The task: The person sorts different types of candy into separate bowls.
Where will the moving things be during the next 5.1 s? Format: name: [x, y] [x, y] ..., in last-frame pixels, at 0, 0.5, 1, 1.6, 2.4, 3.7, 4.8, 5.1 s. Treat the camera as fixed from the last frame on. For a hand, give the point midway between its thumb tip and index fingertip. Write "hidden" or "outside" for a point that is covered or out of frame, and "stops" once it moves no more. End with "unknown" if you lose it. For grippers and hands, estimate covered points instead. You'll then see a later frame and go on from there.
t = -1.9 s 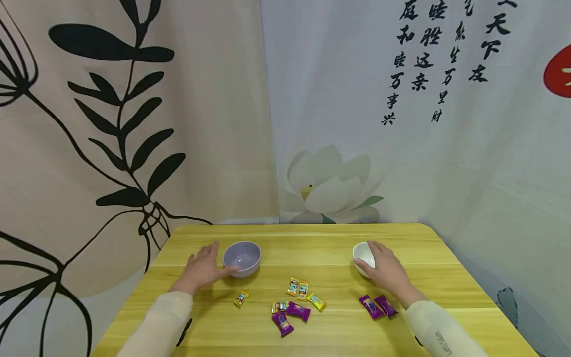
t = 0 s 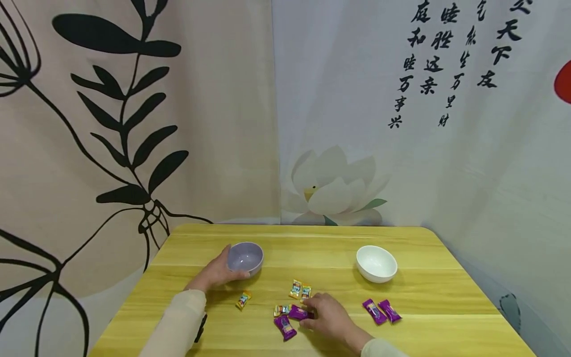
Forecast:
purple wrapped candy: [299, 313] [298, 312] [291, 284] [278, 256] [258, 248] [240, 267] stops
right hand: [295, 314] [296, 314] [286, 288] [274, 259] [252, 250] [261, 255] [281, 332] [282, 330]

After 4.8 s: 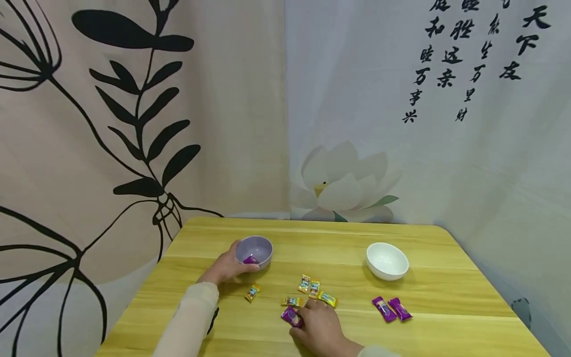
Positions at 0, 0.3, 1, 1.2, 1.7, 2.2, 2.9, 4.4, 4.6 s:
purple wrapped candy: [293, 317] [291, 321] [288, 286] [288, 275] [280, 265] [267, 251] [254, 236] [252, 258] [252, 258]
right hand: [289, 325] [291, 323] [287, 289] [286, 279] [277, 269] [265, 255] [253, 236] [365, 281] [383, 297]

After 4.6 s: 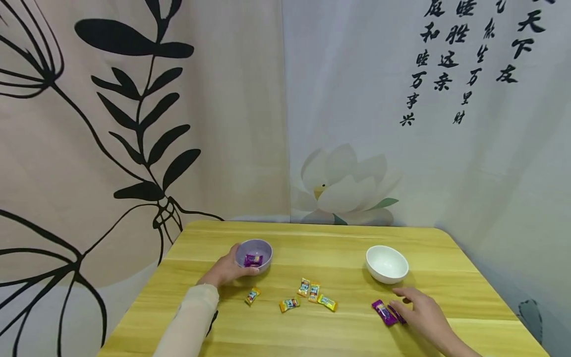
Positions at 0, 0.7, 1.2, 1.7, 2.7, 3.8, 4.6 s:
purple wrapped candy: [396, 313] [399, 312] [399, 311] [376, 294] [305, 262] [253, 248] [253, 261]
right hand: [384, 295] [394, 317] [396, 316] [371, 300] [301, 267] [253, 243] [283, 252]

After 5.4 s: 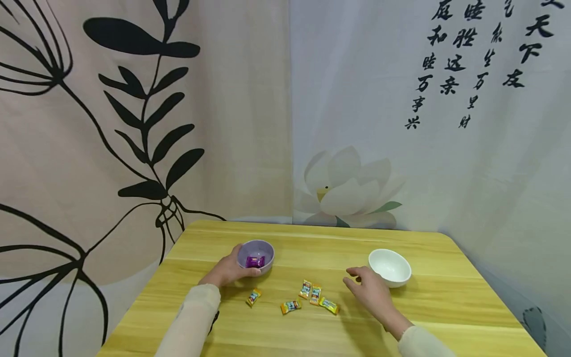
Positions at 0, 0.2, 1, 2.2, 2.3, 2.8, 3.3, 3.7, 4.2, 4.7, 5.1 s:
purple wrapped candy: hidden hidden [384, 315] [367, 303] [363, 300] [341, 289] [320, 280] [308, 272] [287, 258] [295, 283] [295, 283]
right hand: [340, 276] [353, 284] [377, 313] [357, 303] [354, 301] [332, 290] [312, 281] [301, 274] [280, 259] [268, 246] [283, 252]

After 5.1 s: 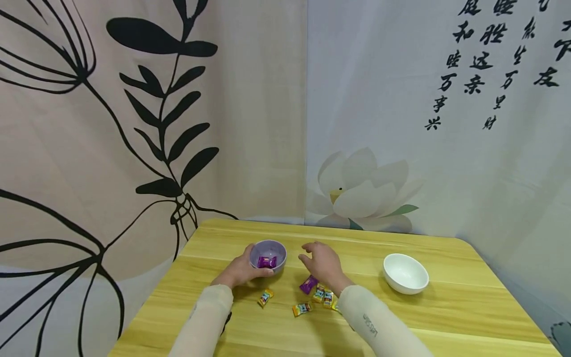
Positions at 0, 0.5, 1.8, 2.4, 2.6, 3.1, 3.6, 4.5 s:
purple wrapped candy: [309, 285] [309, 284] [279, 248] [268, 261] stops
left hand: [258, 258] [258, 257] [258, 257] [259, 257] [259, 257] [258, 256] [259, 257] [251, 278]
right hand: [296, 253] [306, 278] [275, 249] [300, 245] [323, 243] [397, 252] [407, 272] [404, 273]

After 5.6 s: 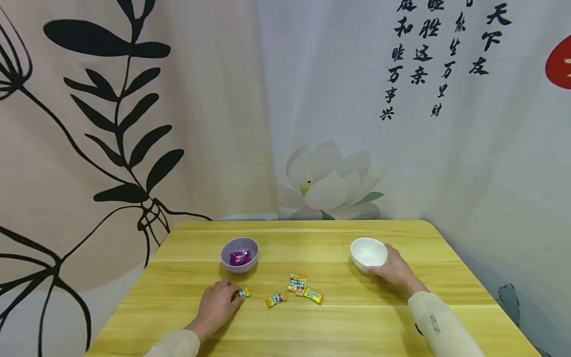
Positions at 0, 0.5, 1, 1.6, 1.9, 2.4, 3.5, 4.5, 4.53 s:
yellow wrapped candy: [243, 293] [262, 282] [307, 253] [353, 246] [371, 260] stops
yellow wrapped candy: [276, 298] [276, 298] [276, 298] [276, 298] [276, 298] hidden [277, 298] [288, 283] [288, 282]
left hand: [238, 296] [259, 285] [304, 254] [348, 249] [353, 244] [321, 246] [271, 299] [281, 284] [282, 283]

